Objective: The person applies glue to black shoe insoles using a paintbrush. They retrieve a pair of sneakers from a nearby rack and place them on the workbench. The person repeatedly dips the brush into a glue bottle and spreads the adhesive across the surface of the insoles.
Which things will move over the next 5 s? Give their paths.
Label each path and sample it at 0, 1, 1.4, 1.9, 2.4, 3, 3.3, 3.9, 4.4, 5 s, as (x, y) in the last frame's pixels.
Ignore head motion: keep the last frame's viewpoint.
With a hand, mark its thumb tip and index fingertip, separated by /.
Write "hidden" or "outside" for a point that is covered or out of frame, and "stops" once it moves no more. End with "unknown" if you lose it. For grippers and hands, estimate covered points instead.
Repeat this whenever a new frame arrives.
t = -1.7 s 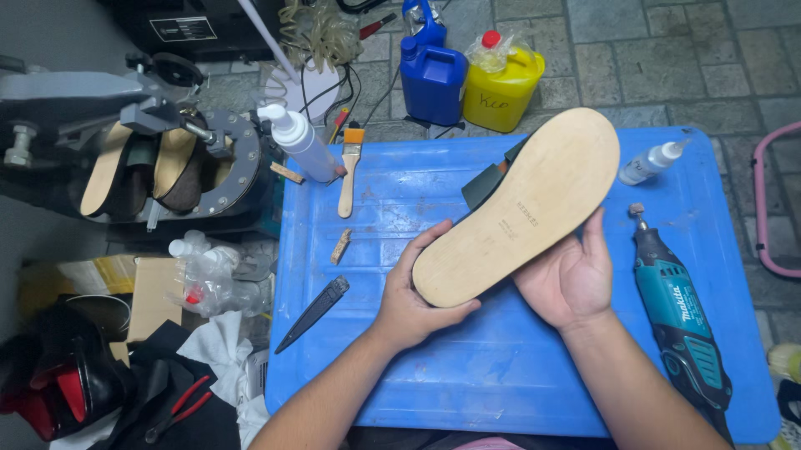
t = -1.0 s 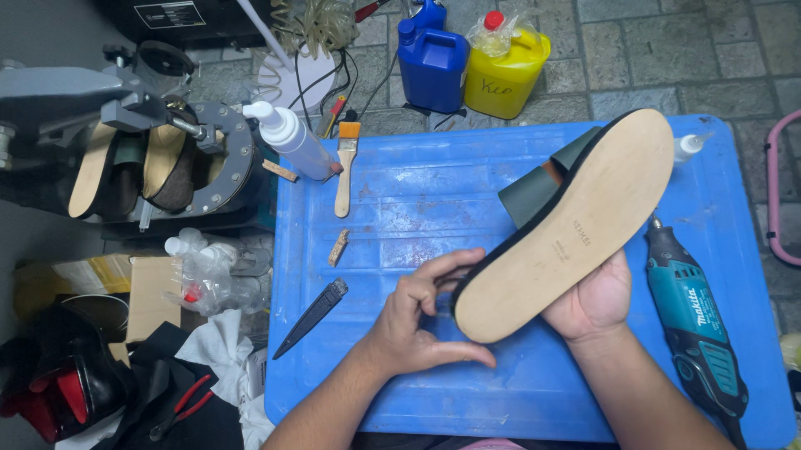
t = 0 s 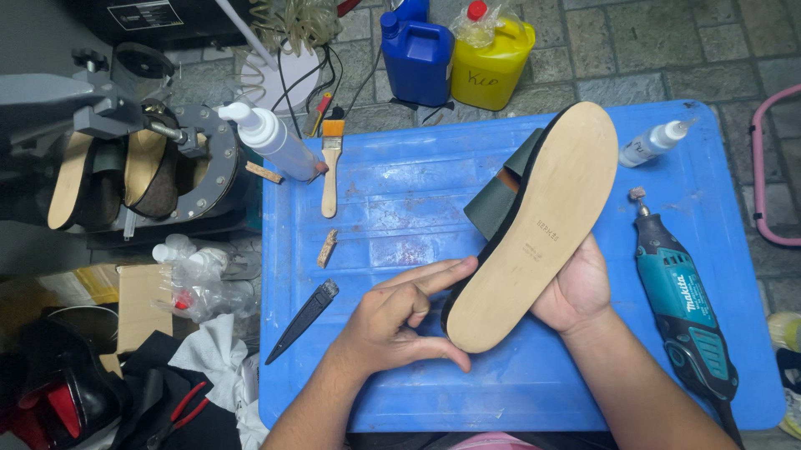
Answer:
green slide sandal with tan sole: (536, 229) (289, 344) (182, 348) (72, 260) (85, 183) (111, 155) (110, 152) (120, 143) (123, 142) (134, 158)
left hand: (465, 367)/(407, 317) (346, 430)/(255, 402) (239, 420)/(163, 404) (117, 305)/(52, 302) (121, 219)/(62, 216) (140, 184)/(82, 177) (138, 177)/(44, 177) (153, 177)/(77, 175) (168, 183)/(82, 170) (101, 271)/(113, 272)
right hand: (573, 211)/(531, 195) (358, 288)/(297, 299) (251, 281)/(213, 302) (350, 293)/(329, 277) (442, 296)/(414, 277) (456, 305)/(429, 284) (459, 305)/(431, 285) (461, 311)/(434, 290) (457, 316)/(431, 294) (487, 332)/(470, 292)

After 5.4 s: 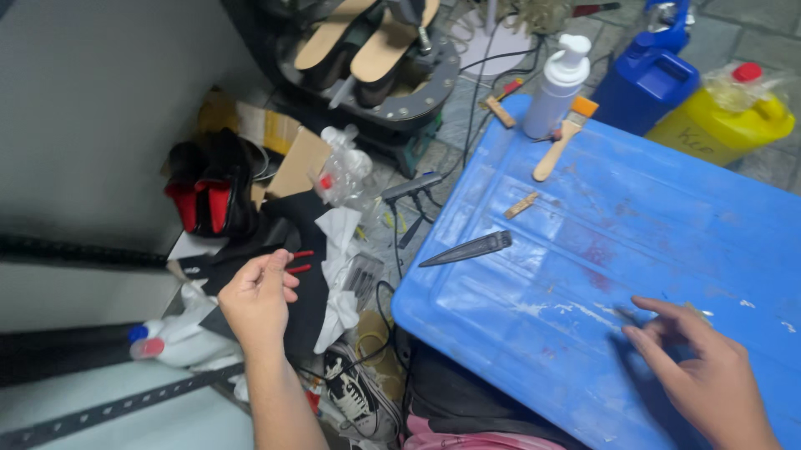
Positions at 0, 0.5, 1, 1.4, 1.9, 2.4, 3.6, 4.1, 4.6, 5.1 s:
black insole sheet: hidden hidden (291, 234) (261, 230) (581, 273) (674, 320) (711, 315) (715, 337) (763, 330) outside
left hand: (281, 254)/(287, 253) (258, 265)/(262, 254) (285, 235)/(284, 222) (234, 231)/(231, 220) (549, 221)/(547, 232) (688, 215)/(690, 207) (732, 312)/(745, 227) (736, 265)/(759, 215) (779, 254)/(720, 263) (698, 180)/(682, 186)
right hand: (635, 336)/(643, 305) (633, 327)/(631, 304) (617, 333)/(615, 311) (623, 331)/(621, 310) (637, 390)/(635, 309) (676, 358)/(694, 320) (648, 394)/(727, 352) outside/(696, 424) (704, 382)/outside (769, 383)/outside

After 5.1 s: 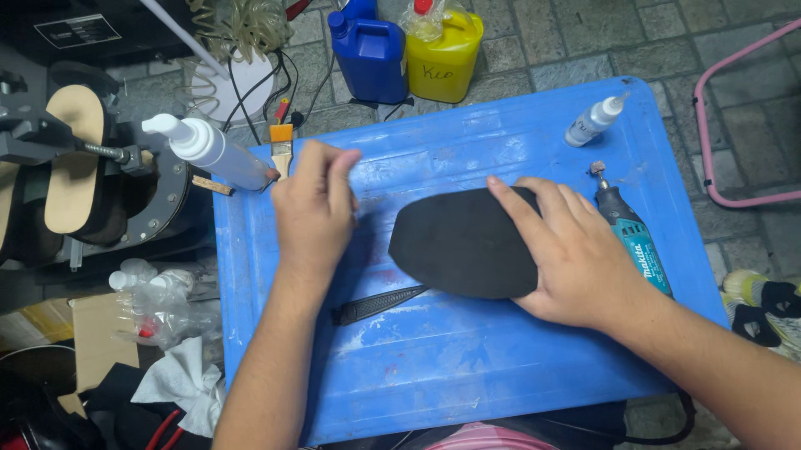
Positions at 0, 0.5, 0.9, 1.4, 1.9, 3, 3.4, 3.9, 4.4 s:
black insole sheet: (494, 244) (483, 244) (464, 201) (462, 205) (467, 220) (397, 215) (392, 214) (489, 283) (577, 295)
black knife: (378, 304) (378, 304) (390, 298) (352, 331) (385, 333) (385, 333) (385, 333) (385, 333) hidden
teal Makita rotary tool: (636, 250) (636, 250) (636, 250) (636, 250) (636, 250) (526, 298) (534, 295) (581, 335) (581, 335)
left hand: (356, 161)/(355, 170) (417, 242)/(434, 212) (386, 298)/(363, 279) (340, 304)/(352, 278) (465, 236)/(459, 177) (355, 178)/(356, 178) (350, 168)/(361, 165) (474, 227)/(459, 227) (548, 233)/(522, 232)
right hand: (506, 283)/(495, 178) (532, 285)/(470, 194) (478, 237)/(462, 146) (474, 250)/(455, 188) (510, 350)/(492, 281) (501, 325)/(508, 269) (511, 320)/(520, 257) (575, 241)/(556, 236) (684, 290)/(678, 276)

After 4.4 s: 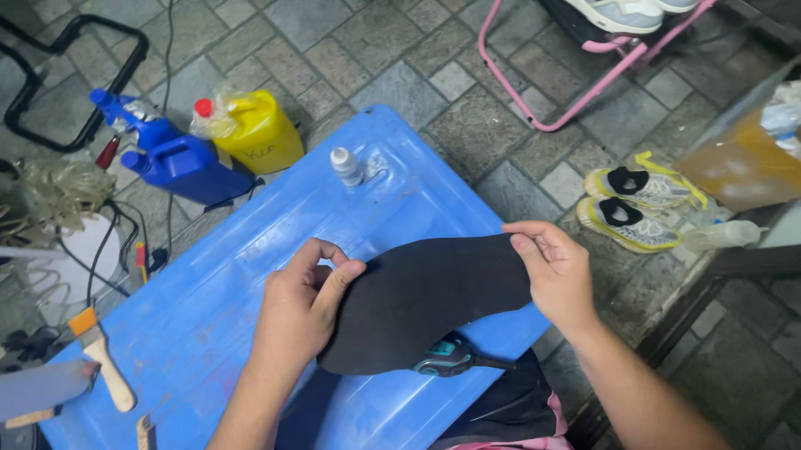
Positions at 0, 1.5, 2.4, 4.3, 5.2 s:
black insole sheet: (425, 297) (433, 317) (426, 282) (450, 248) (450, 248)
pink and black folding chair: (607, 31) outside (580, 103) (541, 120) (541, 120)
grey and white sneaker: (613, 13) (613, 13) (613, 13) (303, 151) (163, 288)
left hand: (358, 266)/(343, 273) (338, 327)/(324, 298) (358, 299)/(343, 299) (137, 396)/(94, 367) (145, 365)/(51, 356)
right hand: (515, 239)/(507, 228) (621, 24)/(615, 20) (570, 205)/(554, 195) (342, 232)/(282, 116) (306, 270)/(264, 233)

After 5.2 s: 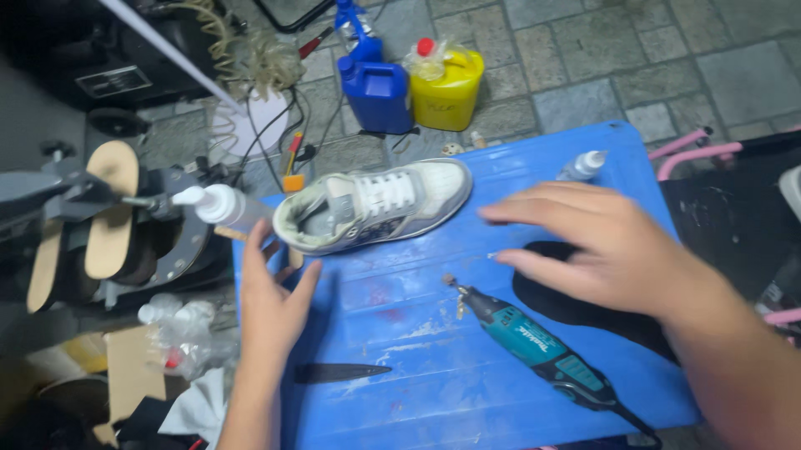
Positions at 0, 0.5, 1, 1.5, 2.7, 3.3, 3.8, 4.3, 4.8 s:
black insole sheet: (588, 297) (588, 297) (588, 297) (588, 297) (588, 297) (607, 297) (598, 295) (591, 276) (591, 276)
teal Makita rotary tool: (536, 346) (536, 346) (536, 346) (536, 346) (536, 346) (536, 346) (536, 346) (535, 348) (566, 353)
grey and white sneaker: (791, 194) outside outside outside (574, 152) stops
small clear spray bottle: (582, 167) (582, 167) (579, 171) (501, 194) (565, 234) (515, 283) (237, 264) (238, 246) (238, 246)
left hand: (319, 263)/(260, 219) (551, 232)/(538, 170) (585, 188)/(583, 154) (517, 217)/(511, 173) (570, 256)/(573, 213) (516, 307)/(508, 262) (255, 270)/(209, 252) (258, 276)/(218, 265) (452, 327)/(442, 289)
right hand: (527, 261)/(518, 212) outside (783, 256)/outside outside (672, 204)/(674, 139) (612, 309)/(614, 260) (579, 287)/(577, 259) (537, 371)/(533, 317) (571, 386)/(557, 312)

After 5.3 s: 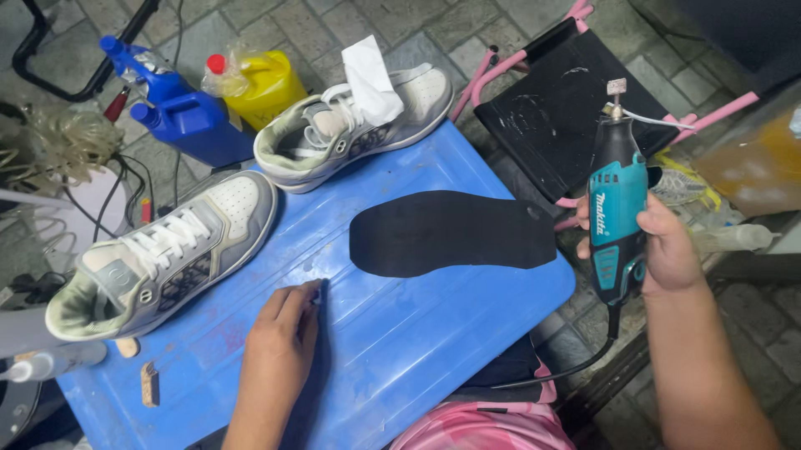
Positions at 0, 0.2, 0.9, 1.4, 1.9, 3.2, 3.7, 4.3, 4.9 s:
teal Makita rotary tool: (616, 210) (615, 211) outside outside outside outside stops
wooden paintbrush with orange bristles: (105, 305) (105, 305) (105, 305) (105, 305) (105, 305) (105, 305) (105, 305) (89, 303) (89, 301)
left hand: (315, 312)/(317, 288) (295, 310)/(300, 288) outside outside outside outside (75, 411)/(67, 418) (30, 346)/outside (33, 349)/outside
right hand: (645, 215)/(597, 198) (645, 202)/(597, 186) outside outside outside (264, 440)/(242, 431) (33, 321)/(6, 311) (99, 264)/(90, 260) (94, 254)/(94, 252)

